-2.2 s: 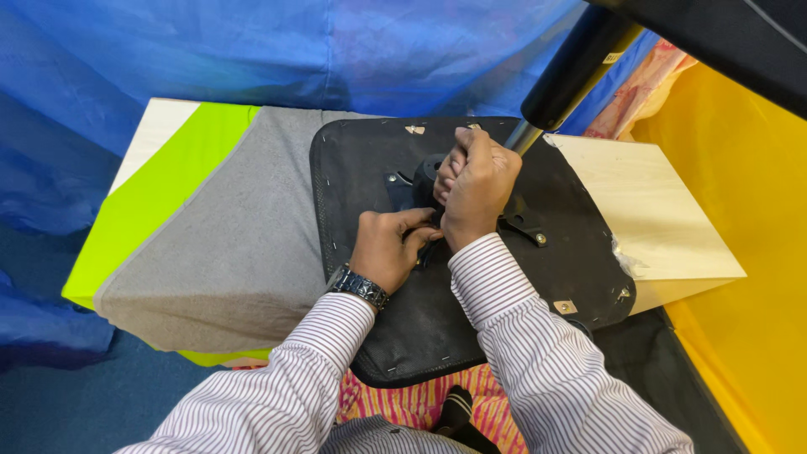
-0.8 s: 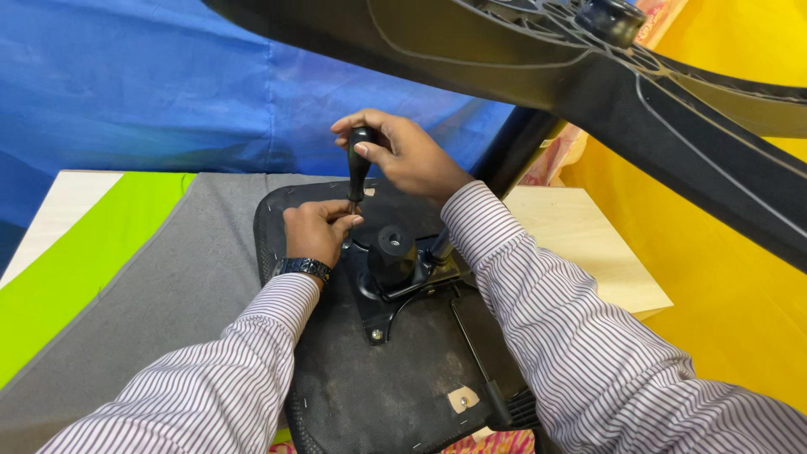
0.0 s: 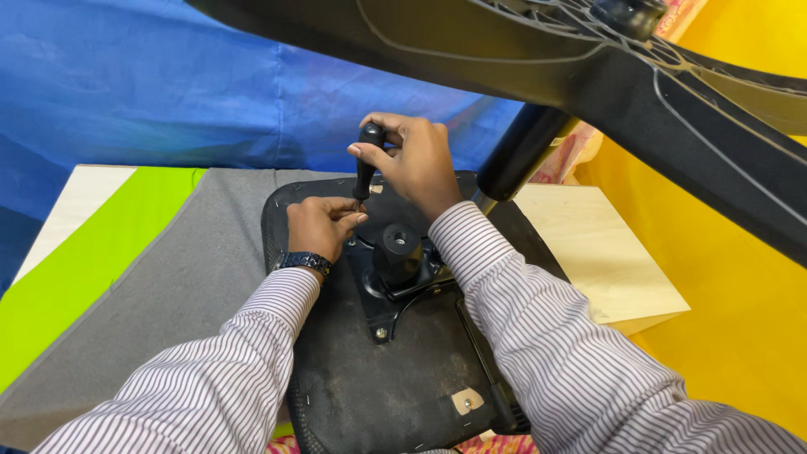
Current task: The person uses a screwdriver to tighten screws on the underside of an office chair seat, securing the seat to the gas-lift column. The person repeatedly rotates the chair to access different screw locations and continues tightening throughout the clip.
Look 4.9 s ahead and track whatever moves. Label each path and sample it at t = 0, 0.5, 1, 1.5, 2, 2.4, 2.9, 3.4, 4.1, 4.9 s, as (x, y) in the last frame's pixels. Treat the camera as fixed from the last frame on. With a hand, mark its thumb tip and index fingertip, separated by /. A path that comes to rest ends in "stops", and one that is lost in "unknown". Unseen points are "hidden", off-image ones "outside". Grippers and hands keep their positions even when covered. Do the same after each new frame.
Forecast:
black-handled screwdriver: (364, 174) (372, 177) (373, 176) (367, 173) (372, 178) (368, 175) (370, 190) (368, 189) (370, 195) (374, 195)
right hand: (350, 147)/(361, 127) (353, 146)/(381, 139) (371, 160)/(371, 132) (363, 155)/(360, 132) (368, 157)/(360, 136) (366, 157)/(359, 138) (346, 111)/(370, 149) (352, 111)/(368, 144) (369, 111)/(382, 147) (367, 114)/(383, 150)

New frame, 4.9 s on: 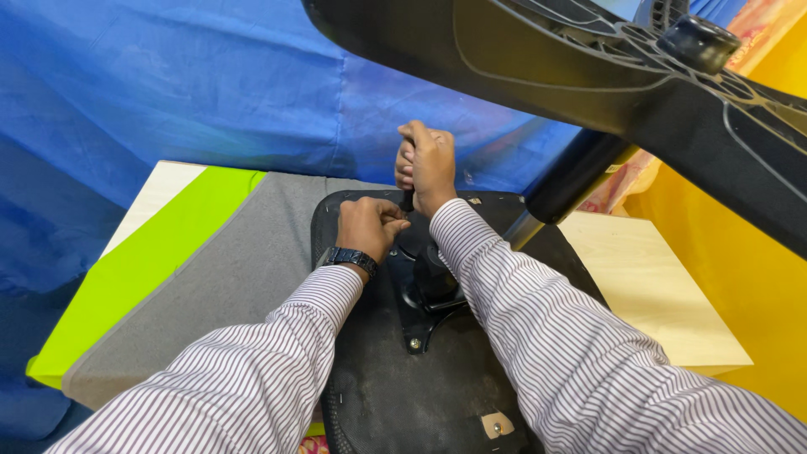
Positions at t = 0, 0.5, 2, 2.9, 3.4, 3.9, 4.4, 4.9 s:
black-handled screwdriver: (407, 199) (408, 188) (402, 174) (402, 175) (404, 175) (405, 167) (379, 194) (575, 346)
left hand: (408, 222)/(400, 213) (405, 220)/(402, 213) (403, 211)/(397, 203) (401, 209)/(399, 203) (400, 212)/(400, 207) (403, 208)/(400, 203) (394, 242)/(392, 236) (385, 335)/(386, 310)
right hand: (407, 123)/(420, 157) (396, 122)/(408, 154) (396, 153)/(409, 131) (394, 159)/(422, 135) (406, 159)/(402, 136) (406, 147)/(407, 111) (357, 202)/(367, 159) (534, 350)/(556, 376)

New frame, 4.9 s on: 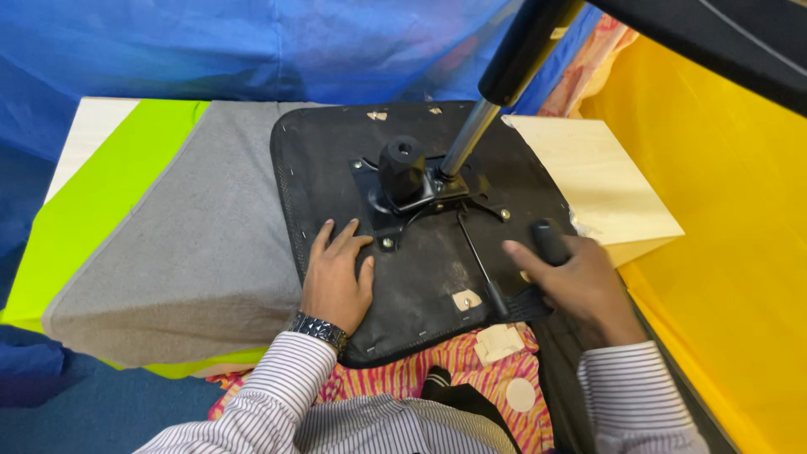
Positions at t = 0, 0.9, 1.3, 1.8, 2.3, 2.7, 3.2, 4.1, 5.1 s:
black-handled screwdriver: (550, 245) (551, 349) (570, 178) (554, 178) (588, 221) (589, 151) (491, 190) (487, 225) (483, 199)
black office chair: (441, 187) (392, 192) (401, 192) (402, 173) (400, 196) (411, 201) stops
left hand: (370, 260)/(368, 237) (203, 268)/(179, 284) (374, 327)/(351, 326) (408, 305)/(349, 298) (335, 294)/(293, 310) (418, 267)/(422, 250) (440, 249)/(437, 234) (440, 247)/(437, 234) (458, 241)/(449, 233)
right hand: (513, 253)/(533, 275) (519, 324)/(524, 332) (547, 183)/(552, 190) (524, 159)/(540, 161) (558, 199)/(565, 207) (603, 112)/(607, 102) (486, 179)/(490, 157) (473, 157)/(482, 189) (462, 191)/(476, 165)

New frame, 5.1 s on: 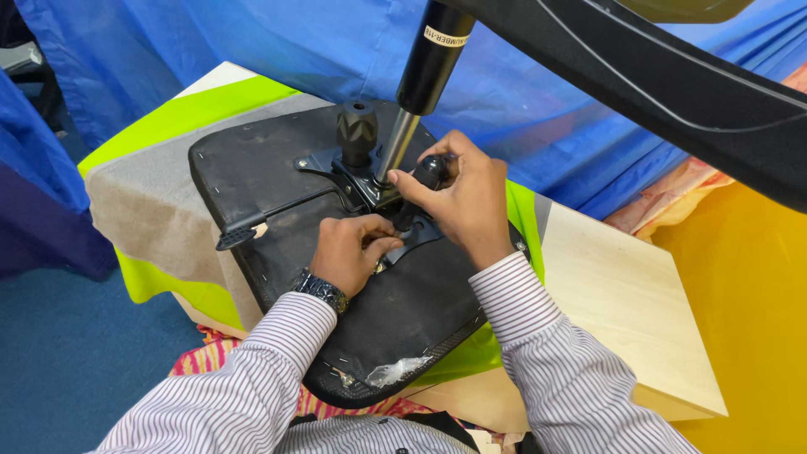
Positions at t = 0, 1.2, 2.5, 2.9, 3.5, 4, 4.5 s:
black-handled screwdriver: (416, 197) (412, 200) (411, 200) (395, 214) (391, 210) (403, 207) (399, 209)
right hand: (395, 180)/(420, 164) (406, 194)/(408, 166) (398, 188)/(406, 164) (400, 116)/(420, 170) (389, 136)/(418, 169) (425, 133)/(415, 162) (393, 144)/(413, 181)

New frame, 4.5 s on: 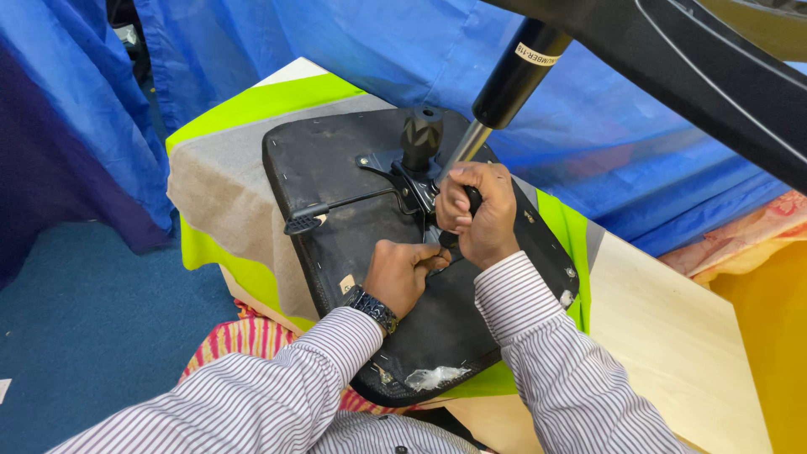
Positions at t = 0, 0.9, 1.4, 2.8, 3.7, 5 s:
black-handled screwdriver: (456, 230) (451, 241) (450, 233) (457, 235) (446, 245) hidden
left hand: (434, 256)/(446, 249) (439, 257)/(442, 247) (431, 257)/(443, 246) (435, 261)/(444, 252) (431, 258)/(443, 249) (310, 256)/(287, 253)
right hand: (462, 166)/(475, 205) (466, 169)/(461, 206) (457, 157)/(473, 199) (469, 157)/(489, 198) (468, 165)/(465, 210) (518, 276)/(537, 310)

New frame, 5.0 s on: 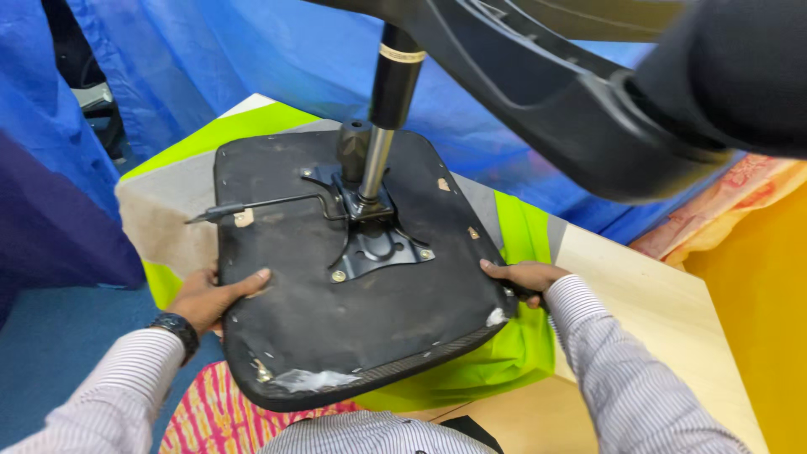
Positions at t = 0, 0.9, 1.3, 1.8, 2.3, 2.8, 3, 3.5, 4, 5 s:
black-handled screwdriver: hidden (501, 218) (493, 211) (492, 209) (493, 207) (491, 215) (503, 203) (513, 202) (498, 199) (483, 200)
black office chair: (367, 212) (429, 218) stops
left hand: (262, 276)/(244, 277) (452, 243)/(446, 228) (451, 247)/(447, 236) (451, 248)/(446, 238) (455, 245)/(453, 235) (470, 234)/(457, 224) (462, 234)/(456, 224) (463, 233)/(452, 227) (460, 235)/(457, 229) (453, 239)/(446, 234)
right hand: (479, 264)/(504, 295) (517, 139)/(508, 173) (506, 135)/(484, 157) (491, 129)/(493, 162) (480, 132)/(494, 164) (506, 126)/(491, 172) (511, 173)/(496, 165) (506, 199)/(499, 171) (491, 195)/(489, 168) (477, 192)/(483, 151)

